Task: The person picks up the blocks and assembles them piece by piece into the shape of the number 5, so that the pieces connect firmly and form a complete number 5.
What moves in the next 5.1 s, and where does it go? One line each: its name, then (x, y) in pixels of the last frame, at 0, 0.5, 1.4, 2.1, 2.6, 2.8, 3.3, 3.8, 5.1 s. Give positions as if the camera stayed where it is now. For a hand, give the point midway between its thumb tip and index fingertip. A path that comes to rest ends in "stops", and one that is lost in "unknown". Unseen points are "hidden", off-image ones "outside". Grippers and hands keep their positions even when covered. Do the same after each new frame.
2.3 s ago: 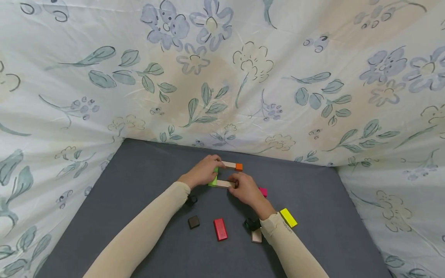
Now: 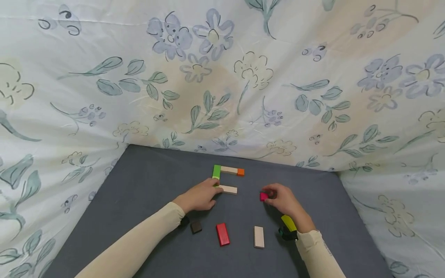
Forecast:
small magenta block: (264, 197) (263, 192) (249, 187) (244, 188) (242, 189) stops
right hand: (265, 197) (263, 194) (249, 189) (244, 190) (242, 191) (241, 192) (241, 192) (240, 192) (267, 187)

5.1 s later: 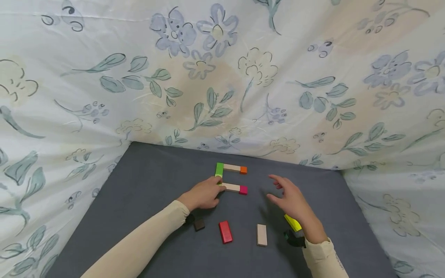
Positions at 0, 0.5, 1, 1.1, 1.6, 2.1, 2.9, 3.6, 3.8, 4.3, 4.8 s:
yellow rectangular block: (293, 222) (293, 222) (292, 221) (292, 221) (290, 220) (278, 211) (257, 204) (249, 201) (247, 201) (245, 201) (243, 202)
right hand: (270, 187) (295, 207) (294, 217) (294, 218) (291, 219) (280, 211) (259, 204) (250, 200) (249, 200) (247, 200) (245, 201)

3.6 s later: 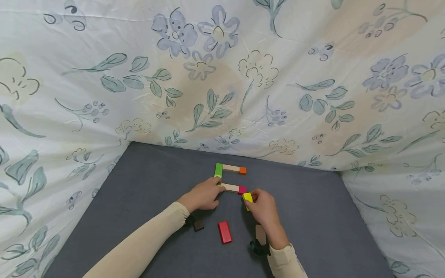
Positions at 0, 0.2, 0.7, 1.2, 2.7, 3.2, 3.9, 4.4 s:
right hand: (250, 199) (248, 199) (247, 199) (245, 200) (244, 208) (244, 207) (244, 195) (243, 196)

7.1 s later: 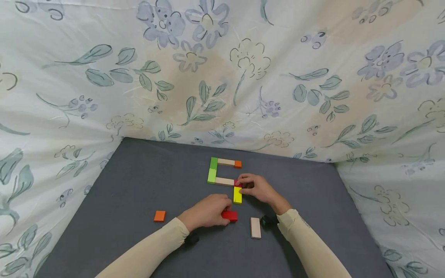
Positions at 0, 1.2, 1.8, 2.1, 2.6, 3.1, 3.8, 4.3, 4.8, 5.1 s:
red rectangular block: (229, 216) (236, 210) stops
plain wooden rectangular block: (255, 228) (255, 228) (255, 228) (255, 228) (255, 228) (255, 228) (257, 226) (251, 227) (234, 219) (222, 211)
left hand: (230, 219) (237, 212) (236, 211) (236, 212) (236, 212) (241, 211) (259, 233) (250, 231) (233, 222) (222, 214)

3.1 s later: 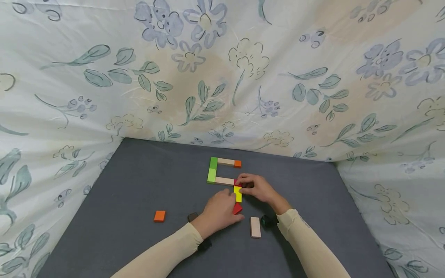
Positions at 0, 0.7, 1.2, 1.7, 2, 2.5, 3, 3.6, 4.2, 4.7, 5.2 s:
plain wooden rectangular block: (255, 227) (257, 226) (251, 226) (234, 218) (222, 211) (218, 212) stops
left hand: (241, 211) (259, 233) (250, 231) (233, 222) (222, 214) (217, 214) (216, 216) (216, 217) (216, 217) (217, 216) (218, 213)

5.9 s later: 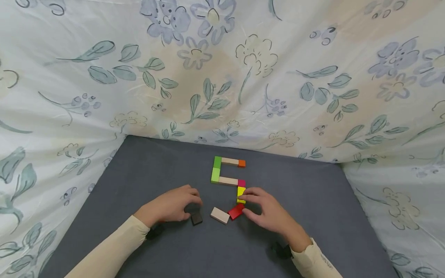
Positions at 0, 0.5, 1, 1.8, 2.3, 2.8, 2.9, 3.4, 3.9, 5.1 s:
dark brown square block: (196, 219) (197, 218) (196, 216) (206, 203) stops
orange square block: (162, 213) (162, 213) (162, 213) (162, 213) (162, 213) (162, 213) (162, 213) (162, 213) (165, 213) (209, 193)
left hand: (197, 213) (198, 223) (199, 220) (210, 207) (211, 208) (211, 207) (210, 204) (169, 209) (168, 216) (212, 195)
right hand: (242, 206) (231, 224) stops

